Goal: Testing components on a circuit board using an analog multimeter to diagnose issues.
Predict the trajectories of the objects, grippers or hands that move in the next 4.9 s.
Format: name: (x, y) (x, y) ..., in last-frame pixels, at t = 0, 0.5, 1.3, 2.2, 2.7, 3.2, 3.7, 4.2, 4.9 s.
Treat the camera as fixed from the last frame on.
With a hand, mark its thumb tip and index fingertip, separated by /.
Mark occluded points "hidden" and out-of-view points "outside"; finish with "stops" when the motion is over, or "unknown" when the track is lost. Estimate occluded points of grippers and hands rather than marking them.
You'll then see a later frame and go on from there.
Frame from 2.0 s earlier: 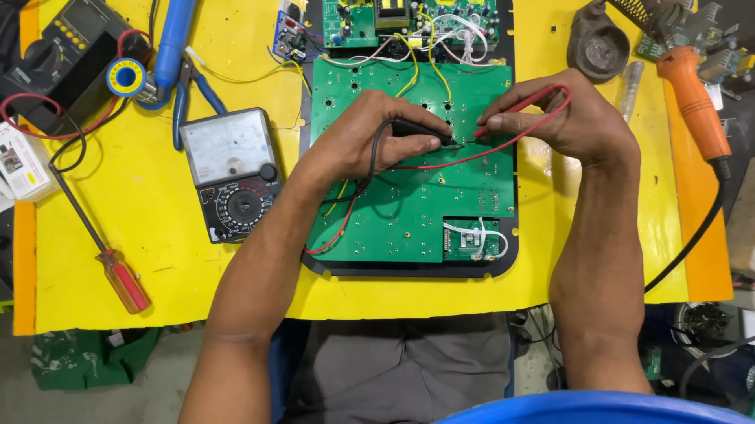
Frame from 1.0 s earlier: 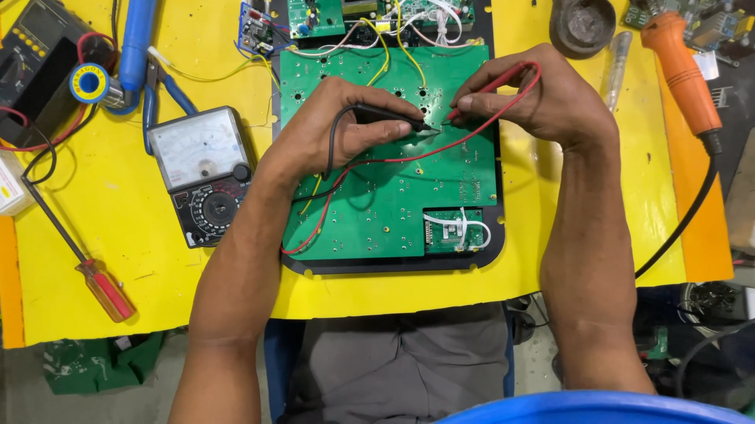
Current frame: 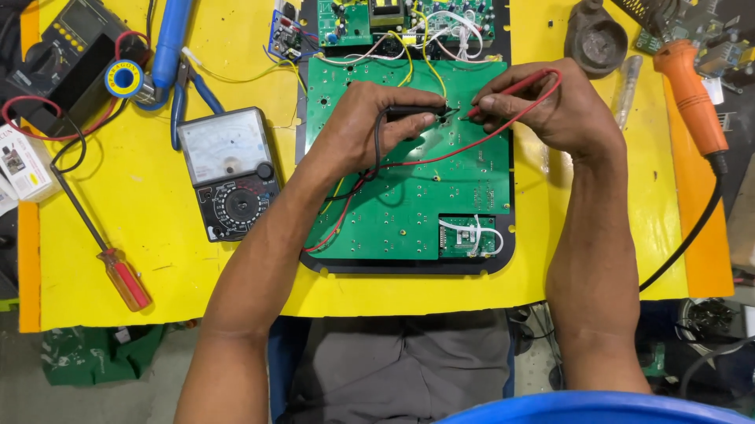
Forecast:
black multimeter probe: (419, 111) (418, 112) (404, 104) (395, 103) (396, 107) (393, 108) stops
red multimeter probe: (507, 93) (506, 96) (495, 98) (491, 98) (480, 104) (481, 106) (481, 104) (491, 104) (481, 109)
left hand: (434, 121)/(444, 103) (435, 120)/(445, 103) (422, 115)/(435, 104) (409, 109)/(421, 109) (413, 116)/(423, 109) (406, 118)/(422, 114) stops
right hand: (478, 105)/(476, 105) (473, 109)/(473, 106) (470, 108)/(471, 104) (460, 105)/(463, 101) (454, 111)/(455, 108) (455, 112)/(458, 108) (454, 113)/(457, 107) (460, 113)/(461, 114) (454, 120)/(453, 116)

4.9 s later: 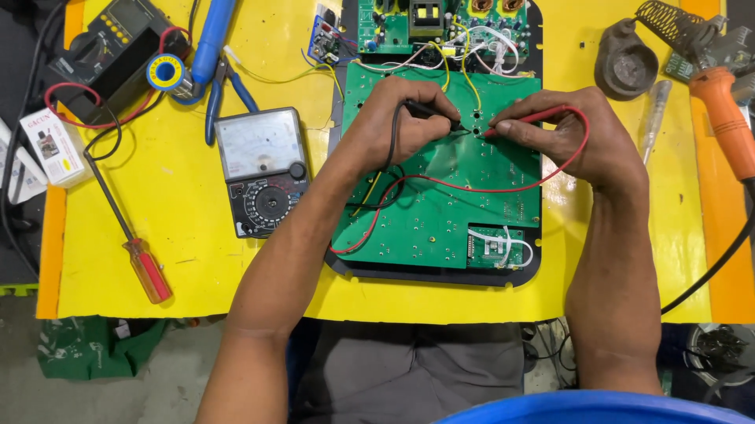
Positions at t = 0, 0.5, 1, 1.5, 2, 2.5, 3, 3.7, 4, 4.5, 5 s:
black multimeter probe: (431, 113) (436, 111) (434, 109) (436, 108) (435, 105) (435, 105) (430, 103) (454, 106) (450, 106) (438, 101) (446, 105)
red multimeter probe: (525, 120) (527, 119) (532, 111) (533, 105) (526, 107) (526, 105) (526, 106) (550, 75) (547, 81) stops
left hand: (446, 121)/(460, 120) (453, 119)/(465, 117) (453, 121)/(463, 112) (456, 114)/(465, 112) (450, 112)/(462, 107) (449, 109)/(457, 108) (450, 109)/(457, 106) (466, 115)/(478, 89) (465, 116)/(476, 91) (453, 106)/(463, 92) (460, 112)/(470, 93)
right hand: (497, 129)/(495, 125) (500, 128)/(498, 127) (497, 124)/(497, 111) (501, 112)/(502, 106) (498, 111)/(500, 110) (497, 109)/(502, 106) (497, 110)/(500, 108) (529, 70)/(530, 50) (528, 76)/(525, 63) (530, 80)/(529, 80) (528, 75)/(530, 75)

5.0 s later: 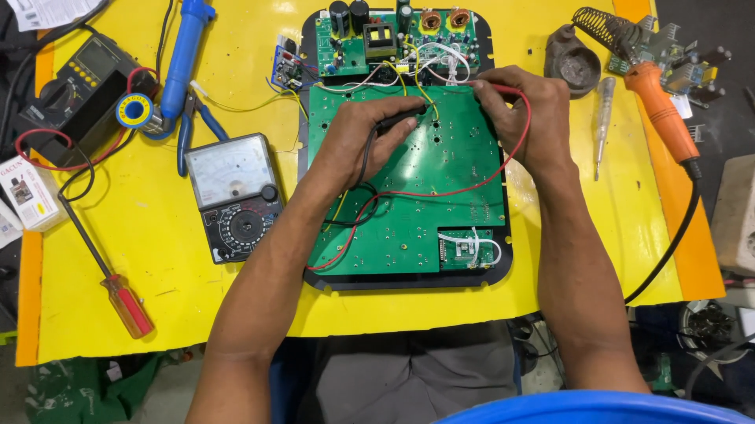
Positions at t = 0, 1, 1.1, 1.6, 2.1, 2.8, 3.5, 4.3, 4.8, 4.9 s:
black multimeter probe: (401, 117) (392, 106) (402, 111) (415, 105) (415, 111) stops
red multimeter probe: (497, 87) (483, 95) (491, 92) (497, 92) (488, 92) (498, 86) stops
left hand: (415, 122)/(423, 104) (410, 105)/(416, 96) (418, 116)/(428, 99) (431, 110)/(437, 92) (431, 114)/(436, 94) stops
right hand: (475, 83)/(476, 83) (463, 93)/(470, 88) (470, 89)/(476, 88) (473, 91)/(479, 90) (469, 90)/(473, 87) (477, 83)/(476, 84) stops

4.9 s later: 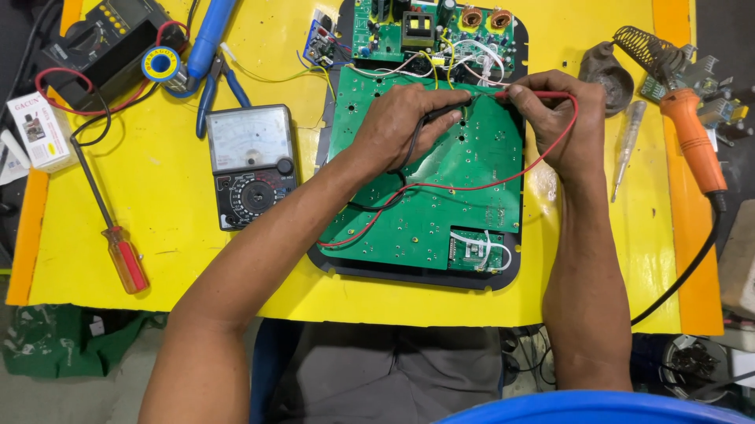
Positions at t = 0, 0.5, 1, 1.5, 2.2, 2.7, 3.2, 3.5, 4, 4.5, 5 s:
black multimeter probe: (446, 111) (445, 109) (444, 109) (444, 110) (444, 110) (447, 110) (440, 102) (429, 108) (422, 111) (420, 115) (423, 118)
red multimeter probe: (534, 94) (530, 94) (539, 94) (535, 95) (535, 95) (531, 97) (526, 101) (509, 114) stops
left hand: (459, 116)/(467, 93) (458, 116)/(467, 94) (459, 114)/(467, 94) (458, 116)/(468, 92) (459, 116)/(467, 93) (459, 117)/(468, 94) (456, 110)/(463, 91) (444, 112)/(456, 108) (435, 116)/(447, 114) (431, 119)/(447, 119) (434, 122)/(449, 123)
right hand: (511, 87)/(507, 91) (510, 90)/(508, 90) (516, 90)/(512, 92) (512, 89)/(510, 93) (512, 90)/(512, 92) (512, 90)/(510, 93) (505, 98)/(510, 96) (482, 114)/(488, 106) (485, 118)/(486, 114) (483, 116)/(486, 115) (488, 121)/(486, 119)

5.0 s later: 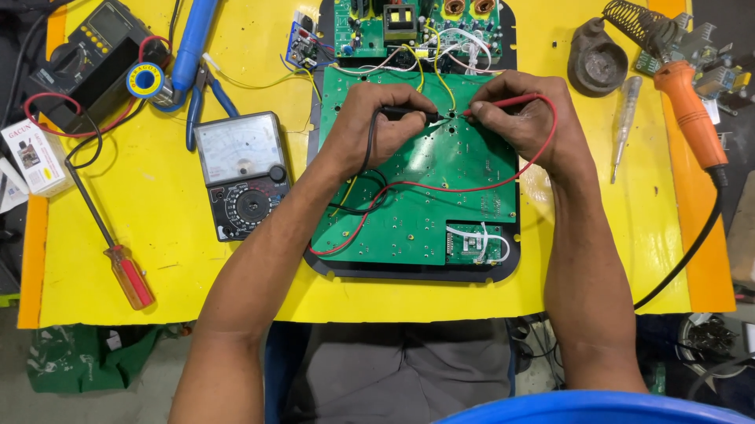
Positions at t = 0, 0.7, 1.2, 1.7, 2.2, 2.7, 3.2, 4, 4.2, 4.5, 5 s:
black multimeter probe: (408, 113) (409, 113) (404, 114) (403, 116) (404, 117) (405, 124) (386, 113) (386, 118) (387, 119) (390, 122) (381, 104)
red multimeter probe: (500, 104) (502, 104) (502, 107) (502, 109) (505, 109) (502, 114) (490, 116) (475, 126) (475, 127) (477, 127) (484, 112)
left hand: (419, 116)/(435, 116) (420, 115)/(437, 117) (414, 118)/(433, 119) (415, 117)/(432, 122) (417, 117)/(434, 120) (419, 126)/(436, 132) (396, 115)/(411, 119) (393, 123)/(411, 125) (398, 124)/(413, 125) (398, 126)/(415, 128) (400, 115)/(399, 102)
right hand: (475, 110)/(473, 109) (473, 110)/(472, 110) (473, 113)/(472, 114) (470, 116)/(472, 116) (478, 117)/(477, 116) (473, 124)/(474, 120) (459, 123)/(460, 118) (445, 138)/(446, 131) (444, 138)/(447, 133) (444, 140)/(450, 134) (455, 112)/(463, 111)

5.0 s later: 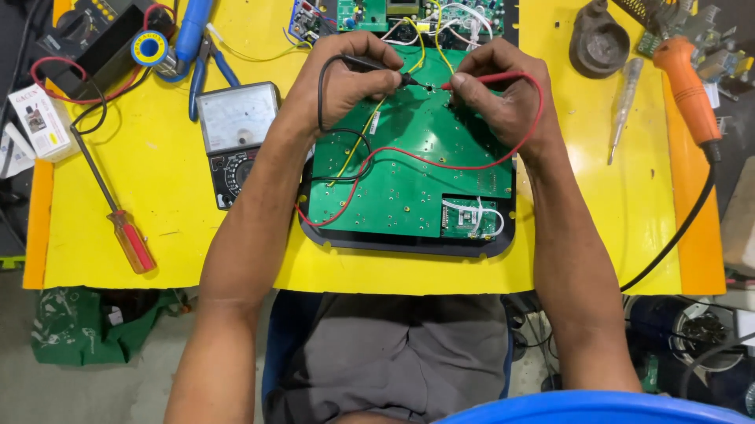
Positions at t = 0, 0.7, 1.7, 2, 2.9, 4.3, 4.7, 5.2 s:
black multimeter probe: (380, 69) (375, 71) (375, 71) (376, 71) (375, 68) (354, 54) (358, 61) (357, 60)
red multimeter probe: (481, 79) (454, 89) (461, 80) (457, 83) (456, 86) (446, 84) (445, 91) (435, 93)
left hand: (398, 81)/(398, 69) (393, 74)/(400, 72) (393, 76)/(401, 72) (393, 77)/(402, 72) (392, 75)/(402, 74) (375, 52)/(381, 55) (376, 66)/(382, 68) (379, 68)/(381, 71)
right hand: (452, 79)/(461, 79) (435, 88)/(434, 86) (444, 77)/(442, 78) (439, 81)/(438, 81) (442, 83)/(439, 84) (425, 82)/(422, 73) (421, 93)/(408, 76) (415, 95)/(409, 86)

